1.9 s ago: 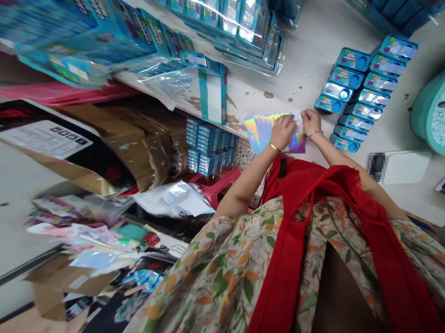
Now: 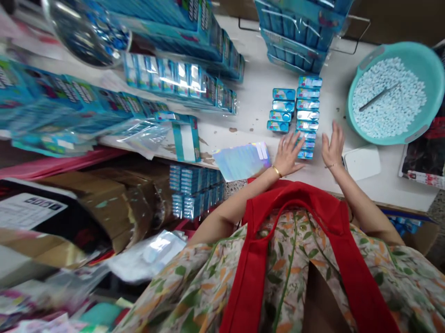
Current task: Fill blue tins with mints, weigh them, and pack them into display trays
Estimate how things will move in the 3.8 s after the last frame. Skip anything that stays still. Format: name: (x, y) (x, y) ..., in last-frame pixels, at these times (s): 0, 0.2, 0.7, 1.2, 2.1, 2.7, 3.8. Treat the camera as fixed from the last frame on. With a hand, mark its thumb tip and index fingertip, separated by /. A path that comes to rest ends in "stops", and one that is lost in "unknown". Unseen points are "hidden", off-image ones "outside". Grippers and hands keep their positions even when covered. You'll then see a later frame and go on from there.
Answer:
holographic sticker sheet: (242, 161) (242, 161) (242, 161) (251, 161) (258, 159) (257, 161) (257, 153)
long row of blue tins: (307, 117) (306, 117) (326, 115) (328, 112) stops
blue tin: (305, 154) (305, 155) (329, 154) stops
holographic sticker strip: hidden hidden hidden hidden hidden (261, 131) (261, 84)
left hand: (305, 162)/(304, 137) (301, 158)/(310, 133) (324, 154)/(330, 133) (259, 143)/(261, 146) (271, 162)/(272, 161) (258, 147)/(260, 134) (272, 107)/(254, 85)
right hand: (321, 133)/(326, 119) (305, 94)/(310, 78) (321, 91)/(328, 73) (262, 145)/(268, 140) (272, 137)/(282, 143) (264, 137)/(272, 143) (286, 101)/(291, 113)

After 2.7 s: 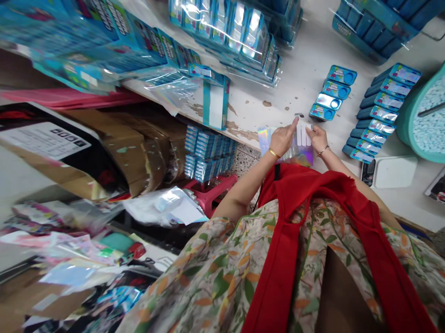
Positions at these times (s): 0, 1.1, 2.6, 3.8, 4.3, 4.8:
holographic sticker strip: (299, 116) (326, 63) (341, 98) hidden hidden hidden
left hand: (292, 133)/(297, 119) (328, 94)/(318, 62) (336, 87)/(328, 95) (300, 105)/(296, 103) (287, 131)/(289, 127) (291, 148)/(291, 146)
right hand: (302, 124)/(308, 132) (353, 92)/(347, 106) (359, 90)/(346, 105) (336, 118)/(332, 108) (298, 128)/(296, 131) (301, 127)/(299, 130)

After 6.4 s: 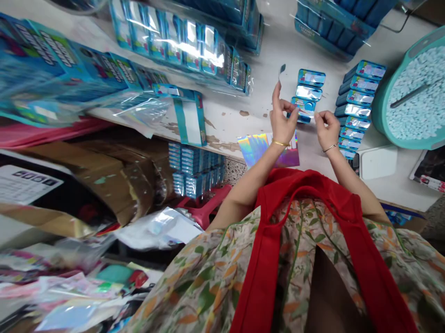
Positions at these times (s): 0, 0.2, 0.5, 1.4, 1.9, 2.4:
holographic sticker strip: (282, 70) (287, 68) (291, 70) (303, 119) (300, 118) hidden
left hand: (299, 107)/(279, 82) (300, 100)/(286, 75) (301, 103)/(283, 79) (294, 116)/(291, 120) (295, 112)/(282, 108) (274, 131)/(267, 123)
right hand: (315, 111)/(315, 122) (316, 105)/(316, 115) (315, 107)/(315, 107) (314, 118)/(314, 129) (310, 117)/(311, 120) (312, 133)/(312, 133)

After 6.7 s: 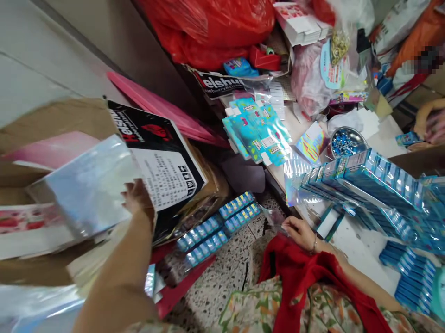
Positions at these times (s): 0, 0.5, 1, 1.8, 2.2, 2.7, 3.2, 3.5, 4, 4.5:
bunch of three blue tins: (394, 256) (394, 256) (394, 256) (394, 256) (394, 256) (394, 256) (394, 256) (394, 256) (385, 253) (403, 300)
blue cardboard display tray: (330, 222) (330, 222) (330, 222) (330, 222) (331, 221) (321, 215) (370, 298) (374, 294) stops
clear plastic bag: (274, 220) (272, 222) (296, 230) (340, 239) stops
right hand: (283, 227)/(283, 231) (284, 228)/(284, 230) (332, 238)/(325, 236) (365, 262)/(362, 260) (365, 268)/(366, 260) (326, 222)/(328, 212) (368, 302)/(373, 290) (371, 300)/(374, 290) (369, 295)/(373, 288) (367, 297)/(374, 288)

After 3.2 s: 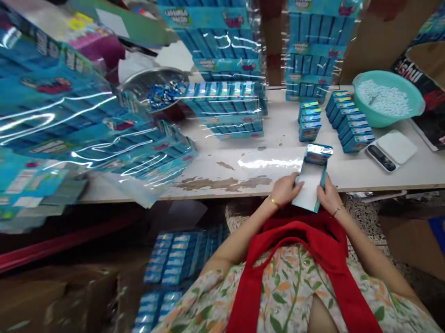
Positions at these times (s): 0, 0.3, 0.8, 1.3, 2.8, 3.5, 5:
bunch of three blue tins: (309, 125) (309, 125) (308, 127) (322, 144) (336, 156) stops
blue tin: (309, 106) (309, 106) (309, 106) (309, 106) (308, 123) (284, 145) (337, 174)
blue tin: (359, 142) (359, 142) (359, 142) (359, 142) (350, 148) (292, 171) (326, 185)
blue cardboard display tray: (311, 180) (327, 171) (325, 170) (325, 172) (332, 164) stops
left hand: (300, 182)/(299, 176) (311, 138)/(310, 111) (306, 138)/(312, 111) (318, 162)/(319, 116) (305, 125)/(304, 117) (281, 150)/(280, 139) (329, 192)/(335, 163)
right hand: (318, 185)/(320, 169) (333, 178)/(335, 167) (330, 176)/(335, 166) (329, 179)/(334, 165) (344, 154)/(356, 146) (295, 178)/(296, 169) (335, 183)/(332, 173)

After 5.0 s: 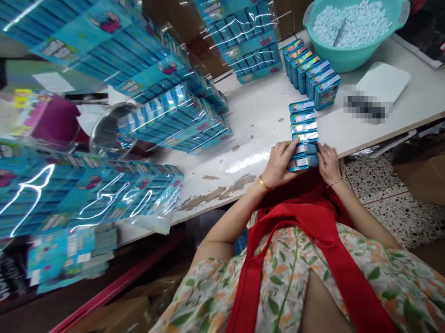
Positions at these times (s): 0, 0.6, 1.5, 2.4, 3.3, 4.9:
clear plastic bag: (252, 162) (252, 162) (256, 154) (260, 155) (238, 191) (391, 90)
left hand: (307, 169)/(302, 137) (310, 165)/(316, 136) (249, 156)/(249, 158) (247, 150)/(246, 157) (242, 176)/(251, 177) (364, 140)/(373, 135)
right hand: (319, 155)/(315, 144) (318, 156)/(314, 145) (289, 194)/(292, 195) (284, 212)/(287, 209) (241, 185)/(262, 179) (436, 66)/(406, 82)

